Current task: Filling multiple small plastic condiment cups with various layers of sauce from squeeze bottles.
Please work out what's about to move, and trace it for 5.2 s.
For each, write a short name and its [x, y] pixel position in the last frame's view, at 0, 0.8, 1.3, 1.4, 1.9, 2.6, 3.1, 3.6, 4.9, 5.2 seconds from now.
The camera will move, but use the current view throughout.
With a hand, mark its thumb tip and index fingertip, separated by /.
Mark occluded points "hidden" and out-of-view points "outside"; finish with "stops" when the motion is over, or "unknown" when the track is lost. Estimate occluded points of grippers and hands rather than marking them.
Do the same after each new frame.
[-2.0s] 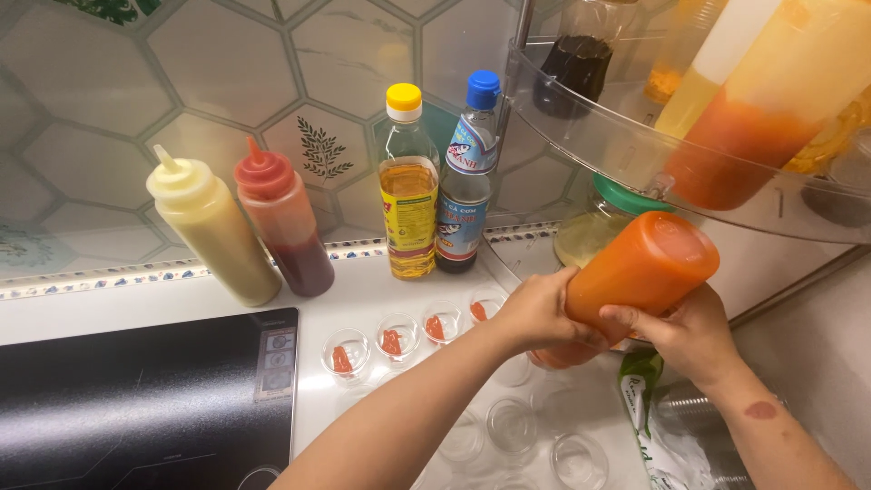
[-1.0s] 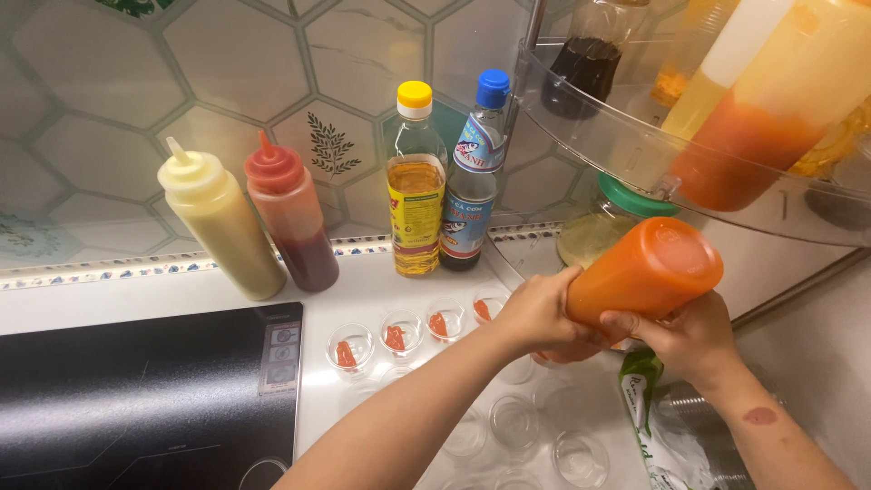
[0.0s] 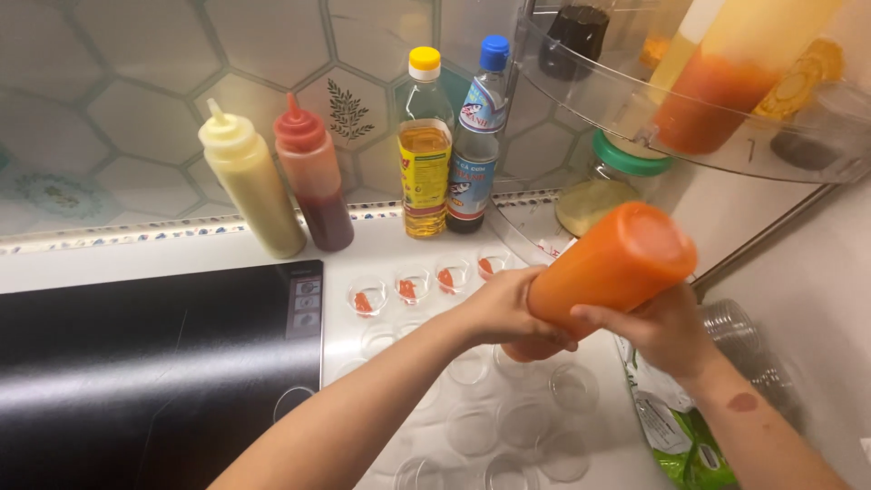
orange sauce squeeze bottle: [602, 279] [584, 298] [575, 290] [577, 284] [577, 282] [560, 267] [513, 287] [514, 278] [484, 249] [437, 294]
left hand: [565, 348]/[572, 285] [549, 349]/[559, 300] [551, 350]/[556, 297] [546, 338]/[553, 285] [551, 346]/[554, 294] [525, 344]/[528, 273] [485, 350]/[489, 292] [486, 334]/[490, 280] [459, 329]/[452, 263] [415, 358]/[414, 301]
right hand: [583, 317]/[594, 264] [570, 326]/[586, 270] [564, 318]/[575, 268] [562, 314]/[574, 268] [565, 309]/[576, 261] [548, 301]/[556, 250] [501, 323]/[511, 274] [503, 311]/[514, 257] [480, 293]/[478, 242] [433, 328]/[433, 272]

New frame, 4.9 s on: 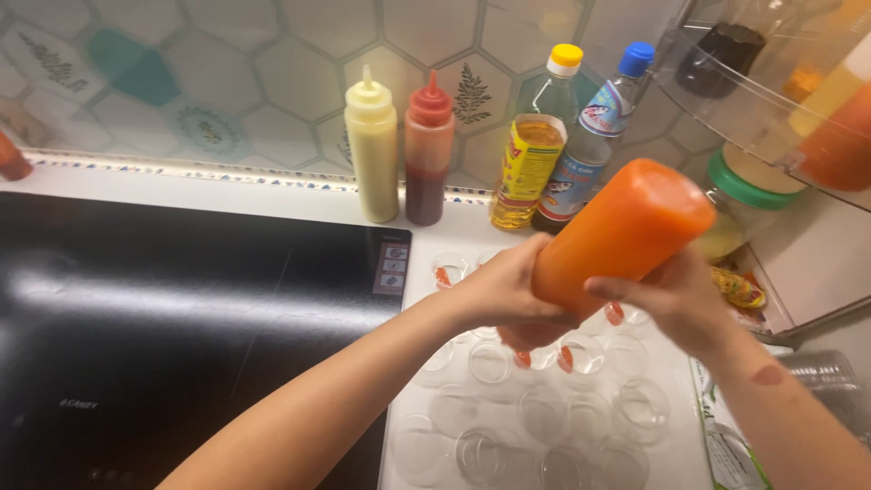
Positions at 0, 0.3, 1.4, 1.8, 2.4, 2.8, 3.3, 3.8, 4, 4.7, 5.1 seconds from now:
orange sauce squeeze bottle: [608, 248] [547, 283] [561, 280] [575, 258] [500, 253] [475, 262] [481, 263] [483, 262] [483, 262] [536, 225] [743, 245]
left hand: [570, 319]/[566, 256] [515, 339]/[517, 286] [526, 326]/[531, 279] [540, 321]/[537, 262] [472, 318]/[471, 259] [454, 317]/[449, 268] [461, 320]/[458, 264] [463, 313]/[462, 260] [460, 318]/[462, 262] [513, 310]/[476, 216] [681, 346]/[669, 241]
right hand: [597, 289]/[600, 240] [540, 314]/[546, 261] [555, 309]/[564, 261] [566, 291]/[573, 244] [492, 285]/[497, 229] [465, 291]/[471, 245] [474, 293]/[481, 241] [474, 292]/[480, 242] [475, 293]/[481, 241] [523, 241]/[530, 191] [735, 273]/[718, 200]

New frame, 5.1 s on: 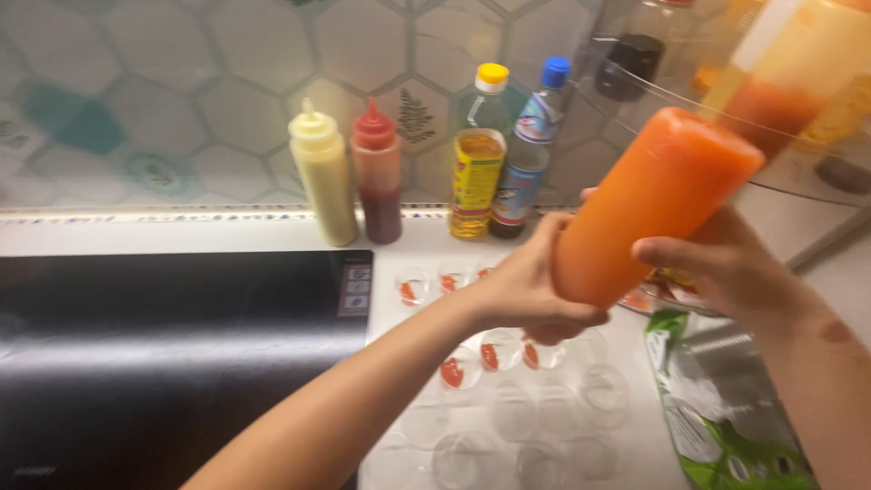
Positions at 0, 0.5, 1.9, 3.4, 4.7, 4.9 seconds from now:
orange sauce squeeze bottle: [640, 220] [699, 309] [710, 302] [624, 389] [654, 388] [687, 371]
left hand: [602, 318]/[586, 224] [671, 382]/[673, 297] [677, 376]/[670, 304] [593, 475]/[595, 391] outside/[562, 382] outside/[476, 423]
right hand: [629, 245]/[616, 183] [685, 334]/[689, 285] [701, 324]/[703, 282] [608, 421]/[616, 369] [653, 403]/[654, 342] [716, 367]/[707, 332]

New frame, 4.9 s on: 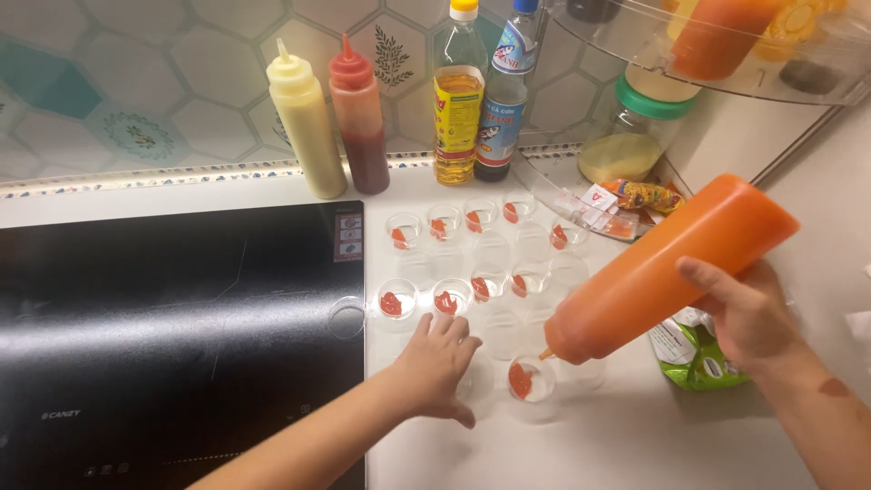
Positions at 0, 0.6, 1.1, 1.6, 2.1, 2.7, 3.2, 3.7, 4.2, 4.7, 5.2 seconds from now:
orange sauce squeeze bottle: [667, 269] [674, 267] [536, 245] [437, 279] [424, 285] [442, 280] [531, 225] [394, 98] [382, 78] [393, 81] outside
dark red sauce squeeze bottle: [359, 122] [359, 122] [359, 122] [359, 122] [359, 122] [359, 122] [359, 122] [359, 122] [359, 122] [368, 115] [392, 167]
left hand: [467, 427]/[473, 342] [469, 346]/[493, 325] [515, 331]/[511, 254] [479, 358]/[473, 292] [475, 355]/[479, 292] [483, 355]/[485, 292] [458, 241]/[473, 237] [446, 194]/[432, 149] [413, 146]/[382, 115] [382, 104]/[333, 49] [398, 163]/[369, 99]
right hand: [693, 259]/[686, 233] [704, 259]/[693, 237] [567, 257]/[566, 213] [485, 305]/[484, 258] [487, 308]/[487, 256] [498, 305]/[501, 262] [591, 208]/[577, 195] [485, 159]/[451, 216] [401, 160]/[412, 129] [403, 151]/[416, 148] [412, 111]/[376, 153]

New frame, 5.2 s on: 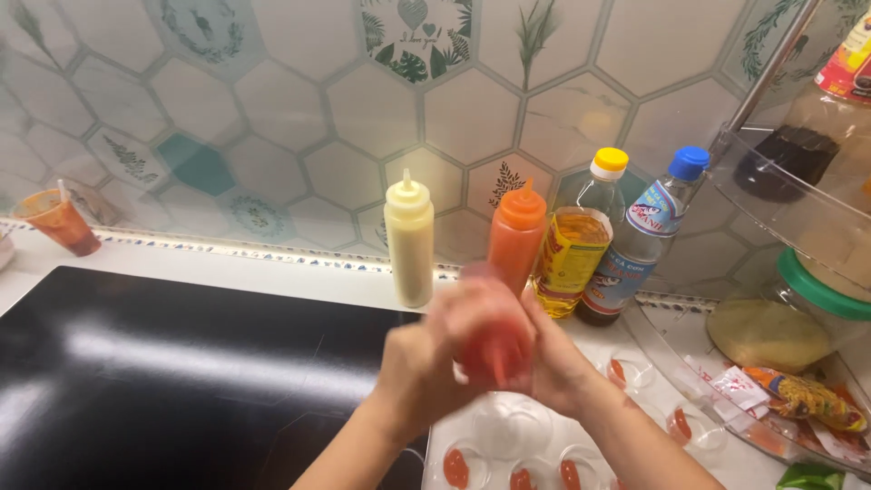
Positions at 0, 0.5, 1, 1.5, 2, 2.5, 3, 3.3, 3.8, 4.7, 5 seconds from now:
dark red sauce squeeze bottle: [490, 327] [546, 280] [510, 290] [504, 289] [507, 286] [505, 282] [509, 287] [534, 271] [583, 288] stops
left hand: [506, 364]/[491, 303] [492, 360]/[478, 280] [513, 355]/[509, 297] [510, 347]/[500, 296] [513, 342]/[499, 296] [508, 338]/[497, 287] [515, 343]/[504, 293] [532, 340]/[520, 287] [578, 354]/[565, 298] [584, 350]/[574, 293] [579, 346]/[567, 291]
right hand: [528, 283]/[475, 307] [509, 318]/[540, 236] [485, 330]/[496, 269] [491, 321]/[490, 275] [491, 320]/[492, 275] [485, 320]/[488, 274] [494, 321]/[496, 277] [515, 310]/[521, 266] [567, 323]/[570, 279] stops

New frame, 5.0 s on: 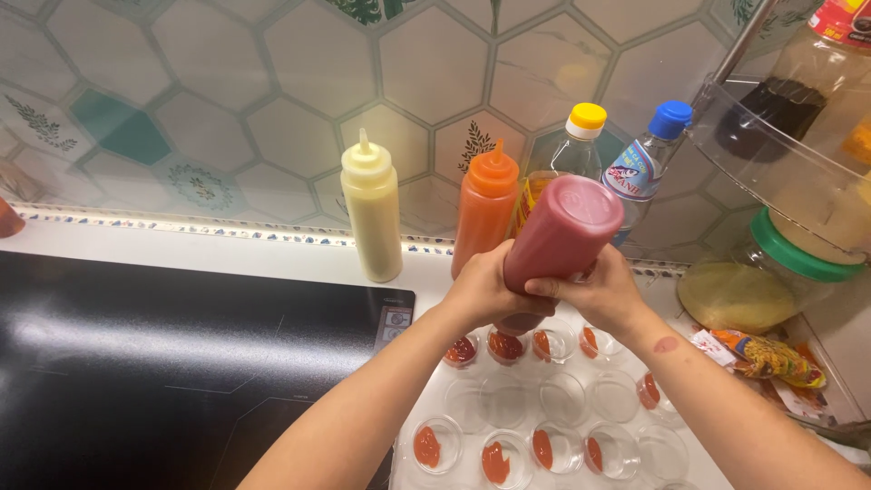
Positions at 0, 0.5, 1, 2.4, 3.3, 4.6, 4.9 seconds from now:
dark red sauce squeeze bottle: [555, 248] [619, 231] [632, 251] [646, 244] [684, 248] [677, 240] [680, 247]
left hand: [551, 313]/[539, 256] [602, 312]/[584, 245] [617, 321]/[604, 265] [628, 316]/[608, 255] [676, 313]/[663, 250] [672, 301]/[665, 238] [677, 311]/[669, 252]
right hand: [534, 288]/[542, 241] [591, 276]/[597, 223] [603, 292]/[611, 247] [616, 286]/[626, 237] [656, 285]/[671, 243] [650, 275]/[666, 228] [656, 281]/[664, 235]

